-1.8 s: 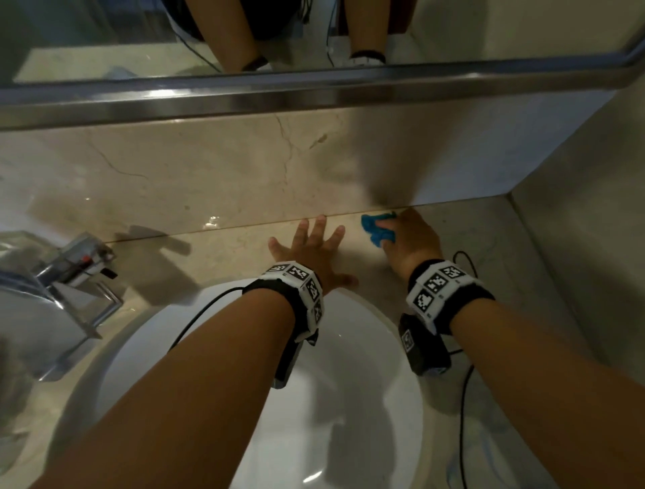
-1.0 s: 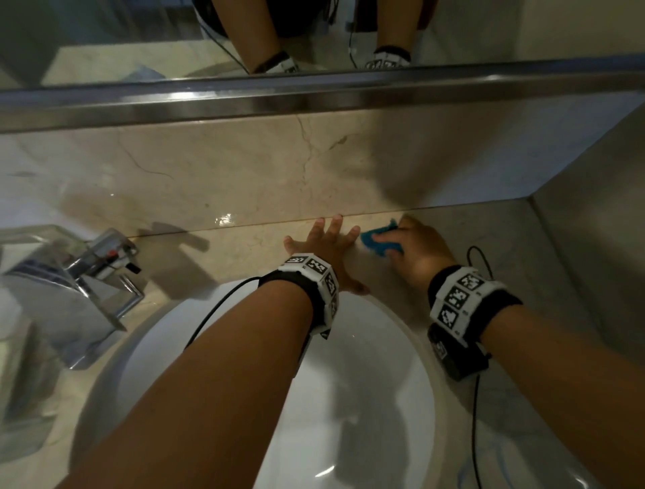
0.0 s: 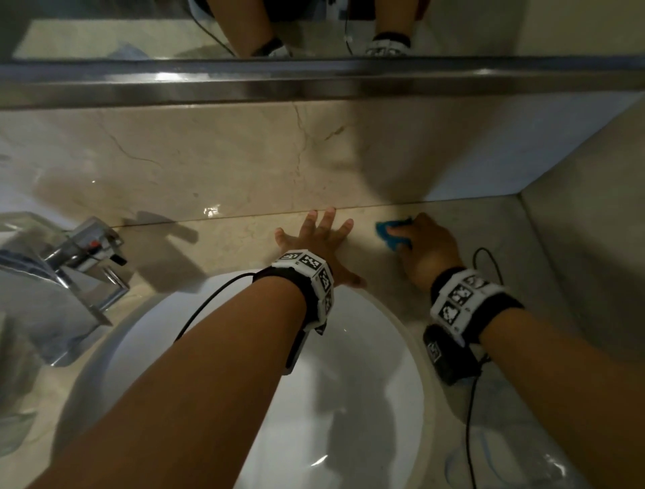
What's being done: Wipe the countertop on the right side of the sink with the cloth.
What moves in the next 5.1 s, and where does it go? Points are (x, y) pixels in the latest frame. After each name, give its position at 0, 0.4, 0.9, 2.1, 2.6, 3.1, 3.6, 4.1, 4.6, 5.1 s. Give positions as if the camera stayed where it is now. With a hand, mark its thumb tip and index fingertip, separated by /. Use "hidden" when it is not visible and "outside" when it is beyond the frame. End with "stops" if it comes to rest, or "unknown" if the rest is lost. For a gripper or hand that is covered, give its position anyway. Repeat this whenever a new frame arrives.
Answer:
blue cloth: (392, 233) (407, 213) (427, 231) (424, 229) (417, 236) (424, 231) (404, 244) (416, 239) (418, 229) (428, 244)
left hand: (365, 284)/(351, 217) (365, 285)/(350, 218) (364, 285)/(350, 218) (394, 303)/(381, 226) (395, 304)/(381, 226) (394, 303)/(381, 226) (395, 302)/(382, 224) (395, 303)/(381, 225) (395, 294)/(381, 216) (402, 317)/(379, 237)
right hand: (399, 240)/(390, 227) (416, 220)/(406, 208) (426, 234)/(427, 225) (425, 238)/(417, 221) (426, 248)/(413, 231) (437, 246)/(422, 225) (416, 263)/(398, 247) (434, 255)/(412, 236) (427, 244)/(408, 226) (443, 259)/(421, 239)

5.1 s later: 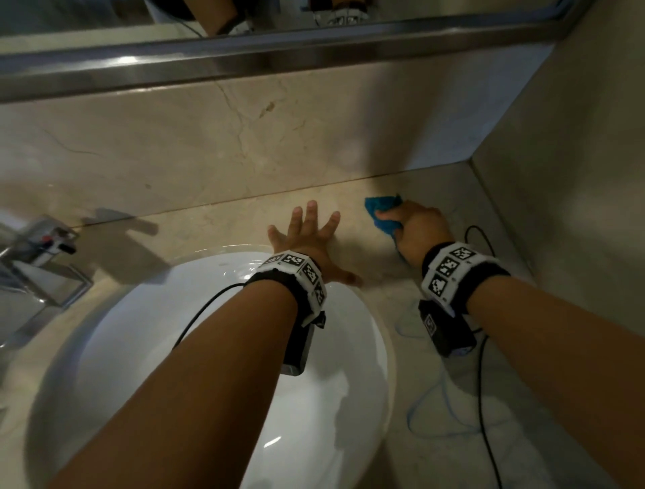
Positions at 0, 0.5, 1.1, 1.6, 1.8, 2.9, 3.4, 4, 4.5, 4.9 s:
blue cloth: (384, 214) (392, 220) (378, 275) (375, 258) (388, 239) (404, 220) (404, 213) (419, 225) (418, 235) (444, 213)
left hand: (361, 284)/(336, 212) (361, 286)/(337, 211) (360, 286)/(337, 210) (361, 286)/(338, 208) (361, 287)/(337, 209) (379, 278)/(359, 203) stops
right hand: (398, 227)/(377, 211) (403, 236)/(390, 217) (381, 286)/(366, 255) (381, 269)/(374, 248) (397, 247)/(383, 229) (407, 236)/(403, 210) (423, 226)/(404, 210) (433, 237)/(422, 223) (439, 253)/(420, 237) (453, 228)/(441, 209)

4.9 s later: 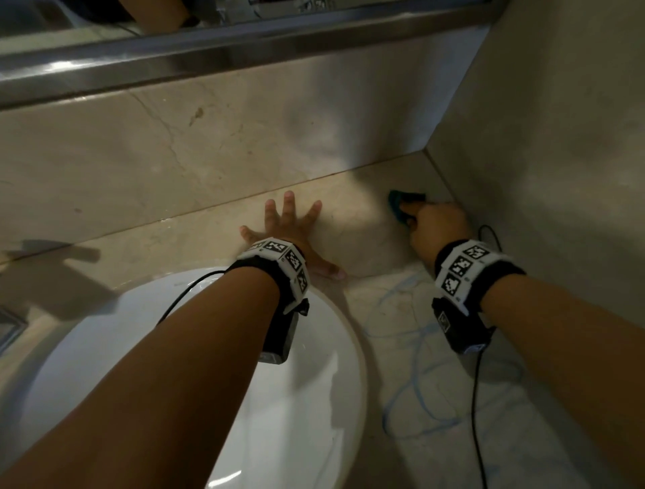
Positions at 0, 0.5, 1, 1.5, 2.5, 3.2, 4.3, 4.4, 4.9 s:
blue cloth: (403, 206) (412, 199) (359, 229) (337, 235) (371, 237) (352, 276) (376, 268) (379, 268) (351, 238)
left hand: (342, 279)/(318, 202) (343, 304)/(322, 223) (341, 308)/(320, 223) (341, 307)/(312, 218) stops
right hand: (414, 220)/(401, 202) (417, 223)/(408, 201) (374, 244)/(356, 227) (350, 253)/(333, 237) (387, 256)/(366, 240) (367, 298)/(349, 279) (383, 267)/(368, 242) (381, 279)/(369, 246) (364, 254)/(348, 233)

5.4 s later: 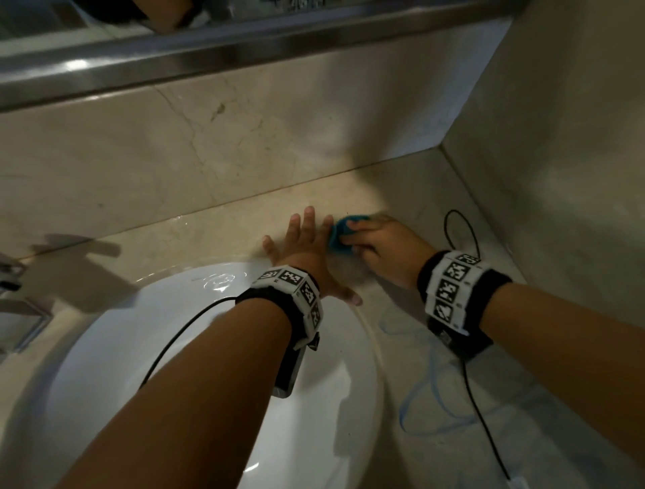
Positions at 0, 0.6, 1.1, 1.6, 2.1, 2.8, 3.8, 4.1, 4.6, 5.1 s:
blue cloth: (346, 233) (374, 260) (376, 275) (388, 275) (384, 266) (391, 258) (434, 256) (428, 250) (381, 268) (374, 296)
left hand: (360, 303)/(328, 215) (357, 304)/(329, 215) (357, 305)/(329, 216) (373, 317)/(349, 228) (374, 320)/(350, 228) (370, 321)/(350, 226) (371, 320)/(350, 226) (372, 322)/(350, 228) (374, 321)/(357, 235) (372, 332)/(358, 247)
right hand: (355, 245)/(341, 234) (387, 274)/(365, 259) (392, 281)/(373, 268) (407, 288)/(388, 269) (404, 280)/(385, 259) (407, 272)/(390, 249) (450, 267)/(434, 246) (445, 263)/(429, 242) (398, 282)/(379, 259) (385, 311)/(369, 288)

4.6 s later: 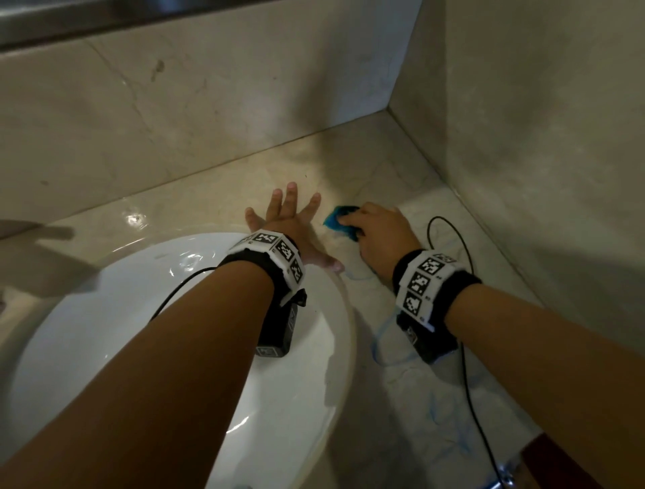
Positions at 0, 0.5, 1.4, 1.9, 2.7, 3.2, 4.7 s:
blue cloth: (343, 222) (338, 248) (361, 265) (353, 274) (389, 229) (409, 202) (425, 219)
left hand: (341, 270)/(317, 194) (340, 280)/(318, 205) (340, 281)/(319, 205) (338, 281)/(319, 205) (363, 286)/(346, 205) (355, 292)/(346, 205) (360, 299)/(352, 224)
right hand: (360, 233)/(340, 215) (350, 260)/(333, 242) (365, 281)/(348, 245) (364, 280)/(345, 268) (399, 241)/(385, 220) (420, 227)/(407, 201) (438, 241)/(426, 218)

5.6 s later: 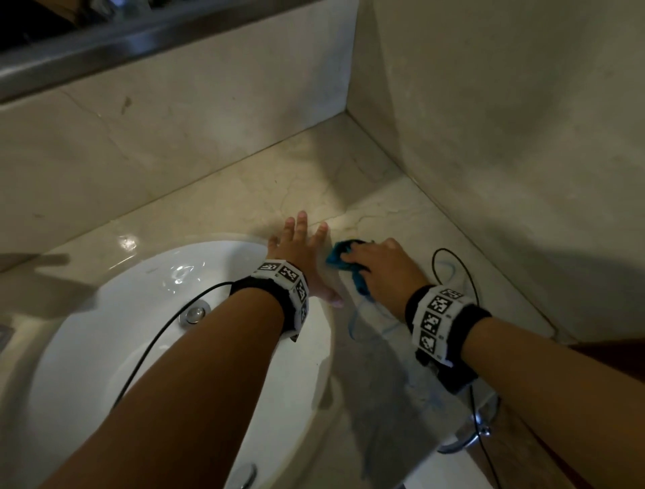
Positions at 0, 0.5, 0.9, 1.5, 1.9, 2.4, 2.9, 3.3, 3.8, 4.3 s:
blue cloth: (348, 260) (343, 273) (363, 243) (350, 235) (386, 201) (371, 211) (376, 232) (388, 263) (395, 275) (396, 276)
left hand: (340, 303)/(323, 220) (340, 303)/(323, 220) (340, 303)/(324, 221) (341, 304)/(324, 220) (340, 303)/(324, 221) (339, 303)/(324, 220) (339, 309)/(323, 228) (350, 317)/(338, 239) stops
right hand: (362, 263)/(340, 248) (352, 280)/(333, 263) (371, 250)/(364, 225) (366, 245)/(353, 227) (399, 215)/(391, 200) (384, 224)/(374, 208) (389, 245)/(376, 227) (401, 275)/(387, 251) (401, 291)/(395, 263) (397, 286)/(398, 267)

